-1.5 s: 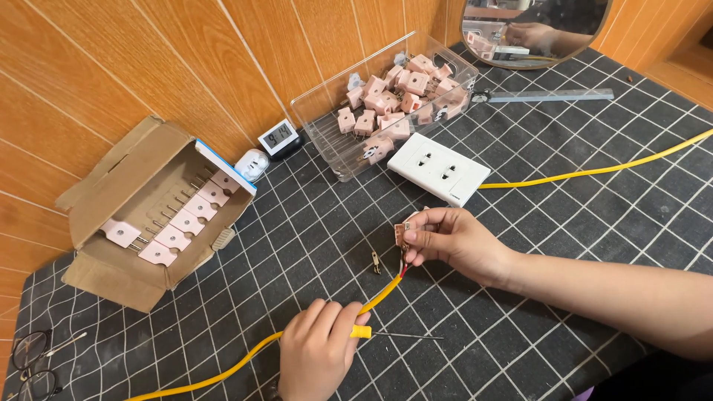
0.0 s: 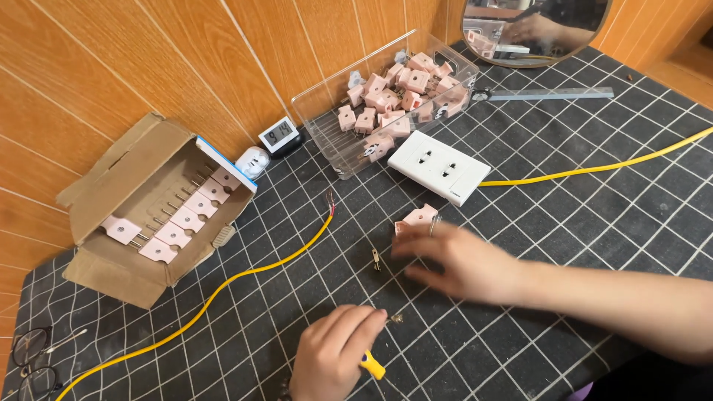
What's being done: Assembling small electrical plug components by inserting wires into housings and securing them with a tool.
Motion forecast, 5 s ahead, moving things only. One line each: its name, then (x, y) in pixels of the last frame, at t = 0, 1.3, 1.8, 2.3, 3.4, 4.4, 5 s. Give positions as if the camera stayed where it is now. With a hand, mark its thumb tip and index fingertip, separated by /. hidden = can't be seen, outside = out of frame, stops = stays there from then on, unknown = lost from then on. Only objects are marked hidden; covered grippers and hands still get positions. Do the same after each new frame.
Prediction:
yellow and blue screwdriver: (373, 366) (374, 372) (377, 366) (335, 291) (347, 311) (358, 301) (353, 305)
pink plug housing base half: (421, 216) (403, 314) (403, 314) (415, 241) stops
brass plug prong: (394, 319) (394, 315) (389, 315) (394, 235) stops
left hand: (376, 322)/(382, 315) (371, 320)/(381, 310) (371, 318)/(378, 306) (342, 306)/(332, 276) (349, 321)/(341, 303) (358, 318)/(353, 294) (356, 315)/(359, 298)
right hand: (406, 276)/(393, 257) (398, 335)/(408, 338) (390, 327)/(416, 332) (397, 249)/(411, 268) (400, 253)/(424, 263) (404, 256)/(419, 259) (406, 256)/(426, 262)

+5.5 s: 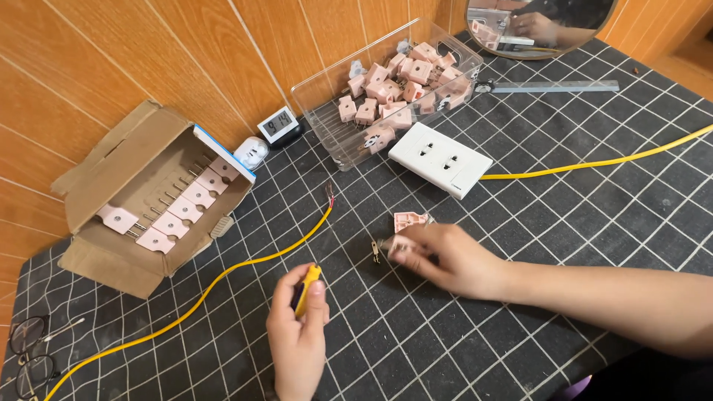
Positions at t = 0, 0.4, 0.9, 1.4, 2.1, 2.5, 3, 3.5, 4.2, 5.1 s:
yellow and blue screwdriver: (312, 276) (330, 297) (361, 338) (365, 341) (369, 354) (376, 351) (368, 349) (318, 276) (335, 296) (342, 293)
pink plug housing base half: (402, 247) (404, 319) (408, 239) (408, 259) (405, 305) (404, 306) (406, 304) (408, 245) (409, 233) (411, 234)
brass plug prong: (387, 244) (386, 327) (402, 228) (395, 248) (387, 300) (386, 299) (391, 294) (402, 228) stops
brass plug prong: (375, 252) (367, 288) (377, 304) (379, 304) (390, 312) (388, 312) (387, 306) (396, 236) stops
left hand: (322, 289)/(316, 270) (350, 297)/(347, 296) (369, 309)/(375, 295) (368, 310)/(374, 302) (375, 317)/(382, 307) (376, 315)/(383, 305) (365, 311)/(371, 299) (313, 288)/(317, 263) (334, 303)/(337, 285) (341, 304)/(342, 282)
right hand: (395, 263)/(389, 254) (402, 331)/(390, 320) (400, 237)/(407, 262) (398, 254)/(399, 278) (394, 306)/(404, 324) (397, 314)/(400, 326) (401, 315)/(404, 322) (400, 247)/(401, 264) (402, 242)/(405, 255) (405, 247)/(436, 255)

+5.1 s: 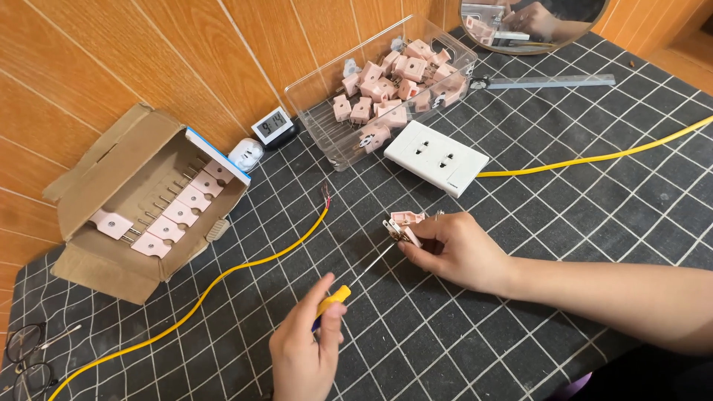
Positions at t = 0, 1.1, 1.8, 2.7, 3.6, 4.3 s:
yellow and blue screwdriver: (339, 296) (325, 275) (334, 278) stops
pink plug housing base half: (408, 234) (419, 194) (409, 228) (401, 284) stops
pink plug housing cover half: (407, 218) (407, 218) (391, 237) (369, 306) (386, 311) (387, 309)
brass plug prong: (393, 225) (413, 182) (402, 216) (388, 271) stops
brass plug prong: (391, 231) (405, 188) (395, 223) (381, 281) (378, 275) (379, 276)
left hand: (338, 307)/(338, 284) (326, 299)/(343, 278) (344, 297)/(347, 278) (365, 307)/(375, 296) (368, 310)/(370, 288) (399, 324)/(373, 288)
right hand: (402, 247)/(434, 255) (412, 206)/(407, 213) (403, 231)/(389, 239) (397, 289)/(387, 301) (393, 288)/(377, 295) (392, 289)/(380, 296)

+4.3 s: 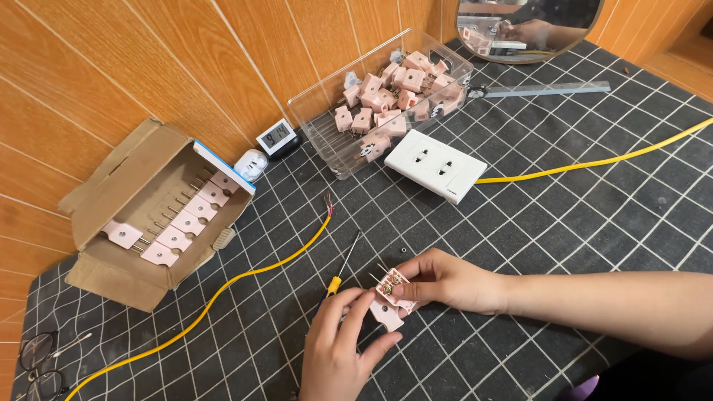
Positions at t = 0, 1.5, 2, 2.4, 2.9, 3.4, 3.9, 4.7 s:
pink plug housing base half: (396, 290) (391, 303) (394, 303) (383, 312) (377, 308) (384, 313) (397, 328) (398, 330)
pink plug housing cover half: (387, 314) (383, 306) (388, 306) (379, 319) (375, 316) (381, 321) (394, 335) (394, 336)
brass plug prong: (387, 273) (375, 281) (379, 283) hidden hidden hidden hidden hidden
brass plug prong: (379, 282) (363, 286) (368, 290) hidden hidden hidden hidden hidden
left hand: (399, 330)/(373, 294) (396, 318)/(371, 291) (392, 326)/(368, 297) (374, 321)/(371, 319) (367, 316)/(364, 318) (375, 323)/(371, 321) (387, 335)/(380, 326) (386, 335)/(381, 328)
right hand: (392, 295)/(380, 302) (392, 298)/(370, 309) (389, 318)/(377, 317) (400, 328)/(387, 302) (419, 262)/(411, 254) (398, 254)/(406, 250) (390, 313)/(387, 318) (392, 322)/(388, 331)

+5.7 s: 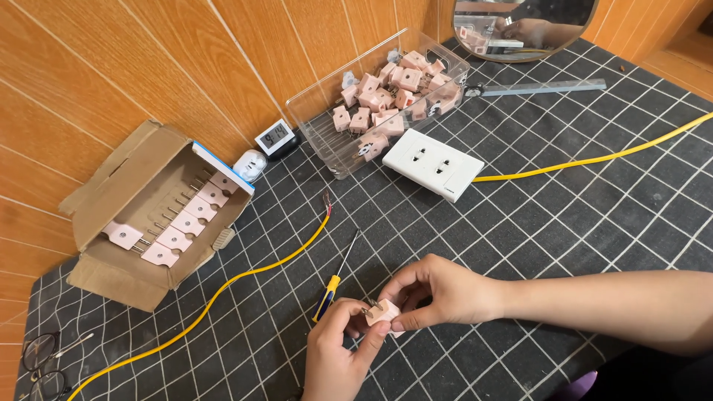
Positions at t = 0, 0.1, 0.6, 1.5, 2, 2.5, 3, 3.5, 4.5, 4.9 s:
pink plug housing base half: (385, 309) (387, 311) (388, 312) (386, 314) (390, 318) (391, 318) (386, 311) (387, 309) (359, 286) (369, 263)
pink plug housing cover half: (381, 315) (383, 318) (383, 319) (382, 322) (383, 325) (384, 325) (380, 318) (382, 314) (361, 283) (366, 266)
left hand: (384, 321)/(375, 320) (386, 323)/(375, 321) (386, 324)/(374, 321) (375, 321)/(372, 319) (373, 320)/(378, 317) (374, 319)/(378, 320) (368, 314)/(373, 309) (382, 319)/(375, 316) (354, 300)/(363, 289) (380, 317)/(362, 275)
right hand: (394, 332)/(378, 315) (393, 334)/(379, 317) (392, 335)/(384, 320) (402, 329)/(383, 320) (396, 315)/(383, 318) (394, 319)/(383, 318) (393, 312)/(379, 315) (387, 330)/(383, 321) (385, 318)/(367, 290) (383, 281)/(365, 262)

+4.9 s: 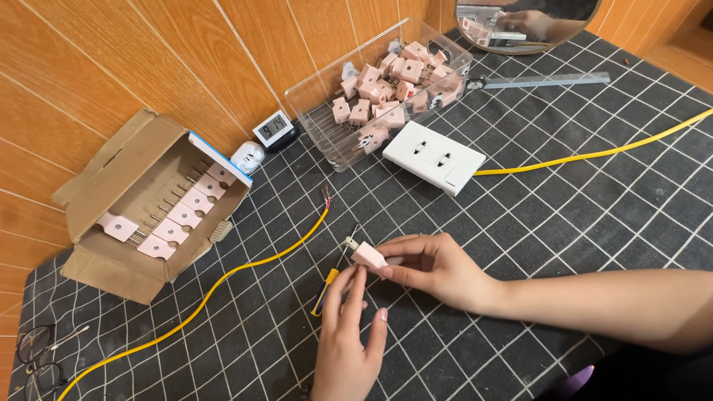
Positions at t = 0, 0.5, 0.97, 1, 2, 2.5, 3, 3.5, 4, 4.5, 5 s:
yellow and blue screwdriver: (332, 276) (332, 276) (324, 278) (323, 277) (334, 298) (347, 294) (348, 290) (337, 284) stops
pink plug housing base half: (370, 256) (377, 264) (392, 224) (392, 222) (394, 235) (389, 232) (391, 228) (394, 230) (382, 257) (373, 257) (363, 284)
pink plug housing cover half: (367, 260) (375, 267) (392, 227) (392, 226) (391, 239) (389, 235) (390, 231) (393, 232) (381, 261) (371, 260) (363, 287)
small metal screw: hidden (377, 269) (393, 229) (393, 228) (391, 243) (394, 234) (392, 231) (388, 247) (383, 265) (382, 275) (380, 284)
left hand: (380, 311)/(363, 269) (376, 306)/(371, 274) (322, 289)/(325, 268) (324, 288)/(323, 270) (345, 301)/(349, 282) (354, 298)/(360, 280) (348, 295)/(349, 278) (342, 288)/(343, 268) (383, 305)/(384, 272) (390, 321)/(364, 265) (355, 298)/(364, 278)
right hand: (384, 275)/(366, 255) (385, 280)/(375, 269) (395, 241)/(389, 234) (396, 239)/(390, 232) (393, 255)/(396, 246) (393, 246)/(390, 245) (396, 238)/(391, 239) (396, 241)/(394, 242) (390, 274)/(380, 265) (389, 286)/(375, 250) (385, 308)/(367, 285)

